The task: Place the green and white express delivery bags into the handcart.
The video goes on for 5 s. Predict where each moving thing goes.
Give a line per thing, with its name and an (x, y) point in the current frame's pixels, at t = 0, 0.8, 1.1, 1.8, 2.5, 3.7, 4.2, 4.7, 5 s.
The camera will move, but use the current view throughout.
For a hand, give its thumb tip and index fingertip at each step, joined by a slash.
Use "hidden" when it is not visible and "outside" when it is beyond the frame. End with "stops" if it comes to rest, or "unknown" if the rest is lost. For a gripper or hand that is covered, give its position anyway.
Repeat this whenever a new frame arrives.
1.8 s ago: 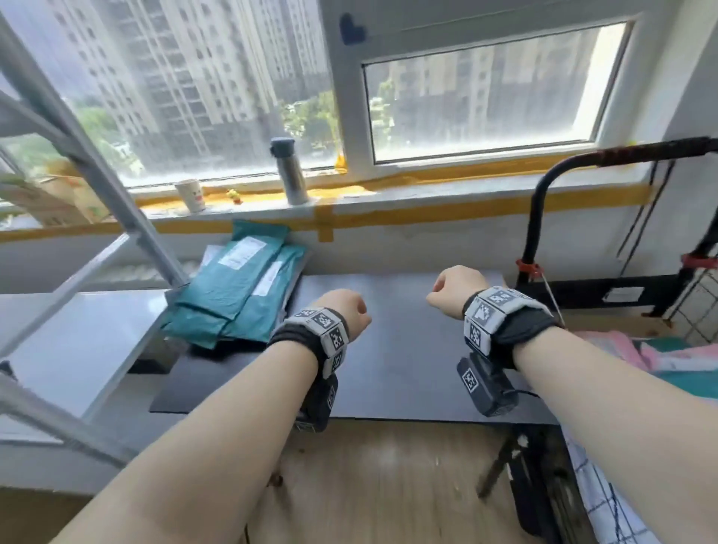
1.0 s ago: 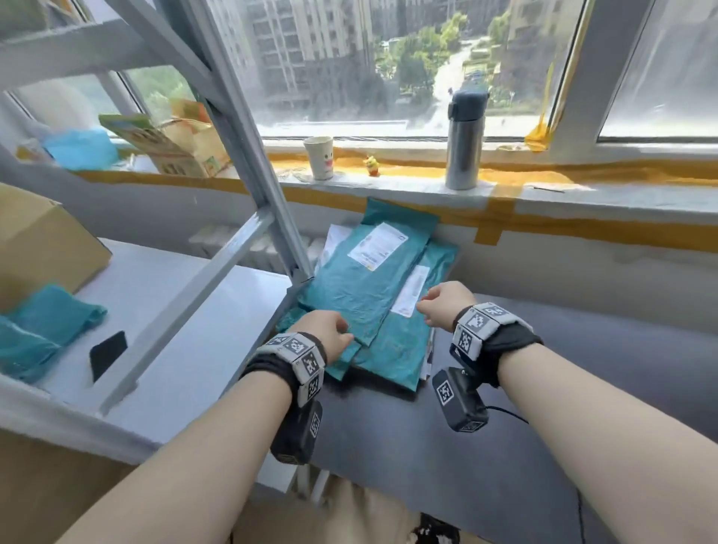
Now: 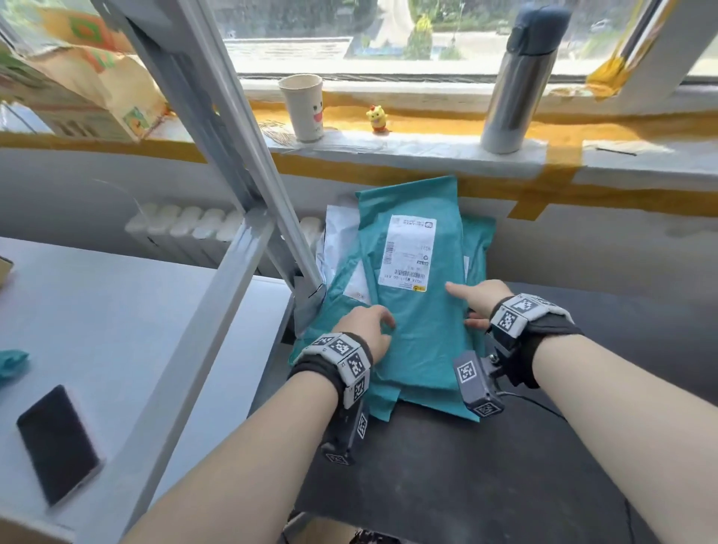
green delivery bag with yellow-marked label: (413, 286) (455, 302) (471, 315) (525, 336) outside outside outside outside outside
small green delivery bag: (346, 303) (376, 316) (386, 322) (415, 330) outside outside outside outside outside
left hand: (382, 332)/(389, 323) (363, 315)/(348, 304) (363, 315)/(363, 314) (417, 299)/(397, 311) outside outside outside outside outside
right hand: (443, 283)/(459, 297) (497, 318)/(498, 314) (517, 335)/(518, 328) (584, 377)/(586, 360) outside outside outside outside outside

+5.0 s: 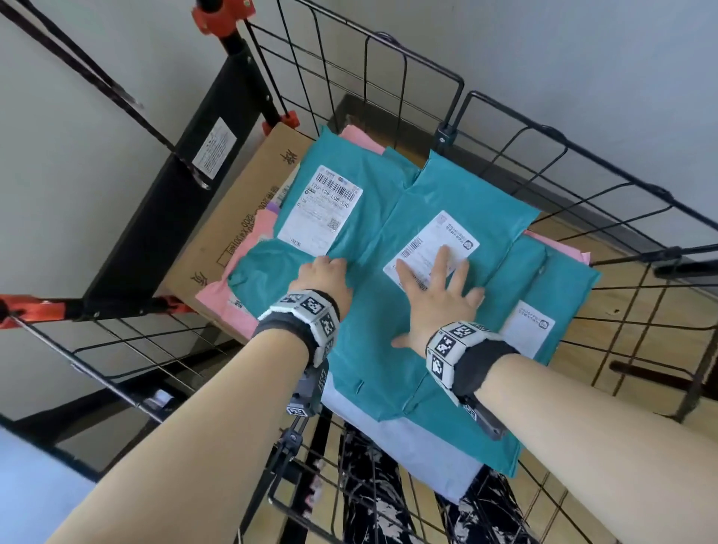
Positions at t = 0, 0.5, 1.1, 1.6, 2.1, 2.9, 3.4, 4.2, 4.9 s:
left hand: (348, 287)/(343, 261) (361, 307)/(357, 246) (329, 299)/(307, 258) outside/(218, 530) unknown
right hand: (392, 341)/(402, 258) (391, 340)/(401, 252) (414, 314)/(424, 268) (439, 526)/(422, 453) unknown

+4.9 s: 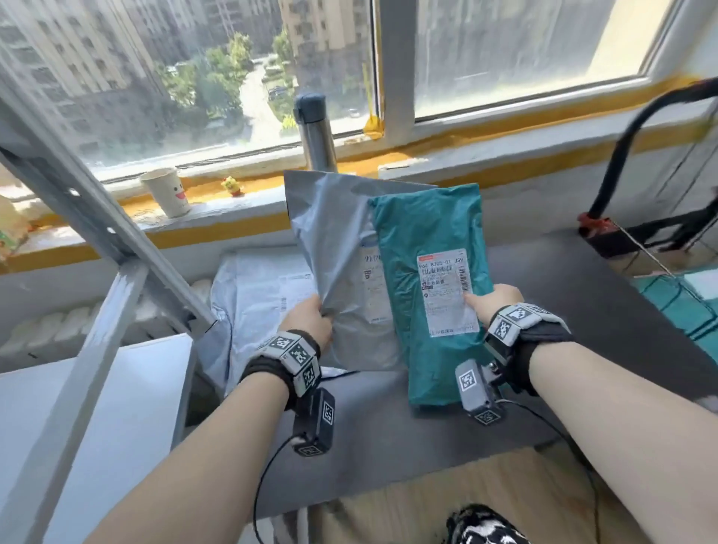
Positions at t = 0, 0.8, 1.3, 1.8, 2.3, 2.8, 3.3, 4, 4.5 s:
green delivery bag with red-marked label: (435, 292) outside outside outside outside outside stops
white delivery bag with blue-marked label: (348, 269) outside outside outside outside outside stops
left hand: (328, 313)/(328, 309) outside outside outside outside outside outside outside outside
right hand: (461, 288)/(478, 301) outside outside outside outside outside outside outside outside

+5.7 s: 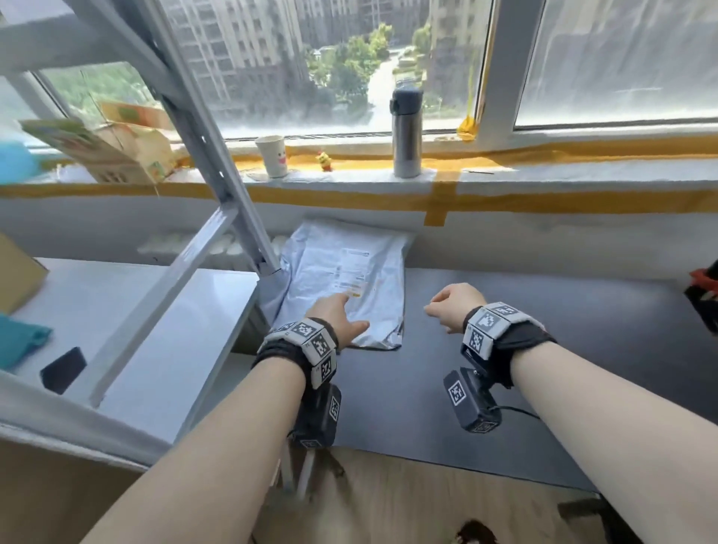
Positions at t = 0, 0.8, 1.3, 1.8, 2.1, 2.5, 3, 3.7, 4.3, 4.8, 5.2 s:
white delivery bag with yellow-marked label: (348, 280) (350, 270) (389, 276) (518, 293) (703, 326) outside outside outside outside stops
left hand: (365, 320)/(344, 294) (310, 289)/(301, 286) (340, 298)/(332, 300) (436, 285)/(426, 286) (561, 292)/(545, 291) outside outside outside outside outside outside
right hand: (428, 309)/(431, 316) (394, 279)/(394, 279) (439, 282)/(432, 284) (602, 343)/(608, 346) outside outside outside outside outside outside outside

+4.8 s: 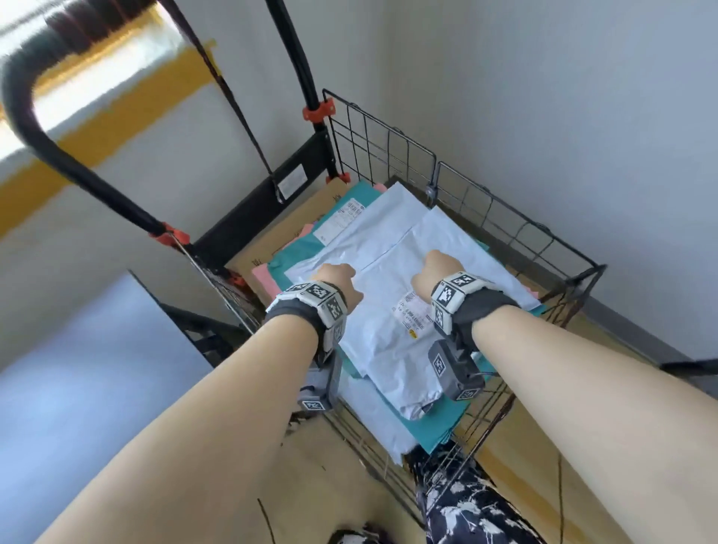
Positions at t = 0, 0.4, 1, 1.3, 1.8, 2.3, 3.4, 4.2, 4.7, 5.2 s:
crumpled white delivery bag: outside outside outside outside outside outside outside (350, 262) (353, 245) (348, 242)
left hand: (357, 291)/(350, 270) (126, 437)/(135, 403) outside outside outside outside outside (262, 245)/(263, 245) (298, 221)/(299, 214) (377, 302)/(364, 261)
right hand: (425, 277)/(429, 276) (248, 366)/(263, 364) outside outside outside outside outside (412, 283)/(411, 302) (394, 263)/(395, 282) (382, 253)/(383, 215)

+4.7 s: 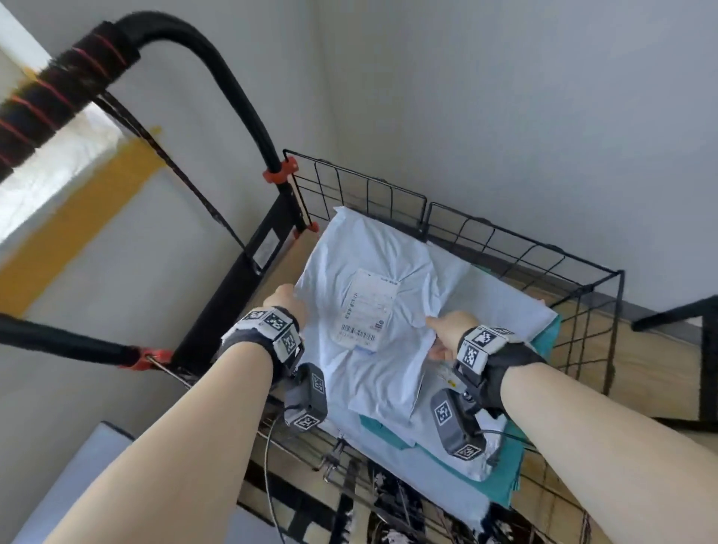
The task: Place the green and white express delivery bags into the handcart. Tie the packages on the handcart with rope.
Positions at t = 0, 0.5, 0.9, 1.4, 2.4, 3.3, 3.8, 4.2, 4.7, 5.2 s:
crumpled white delivery bag: (366, 308) (351, 301) (347, 299) (358, 293) (360, 300) stops
dark elastic rope with hooks: (179, 174) (179, 174) (179, 174) (179, 174) (179, 174) (179, 174) (172, 145) (179, 126) (251, 66) (224, 40)
left hand: (302, 301)/(296, 290) (405, 361)/(372, 317) (404, 371)/(384, 311) (414, 350)/(365, 310) (419, 366)/(360, 329) (164, 241)/(107, 230) (31, 129)/outside (60, 150)/outside (155, 132)/(155, 140) (211, 386)/(243, 419)
right hand: (419, 318)/(429, 340) (394, 306)/(381, 265) (386, 284)/(390, 247) (430, 300)/(390, 270) (433, 320)/(405, 299) (232, 133)/(230, 147) (114, 98)/(106, 114) (86, 91)/(66, 57) (207, 42)/(169, 17) outside

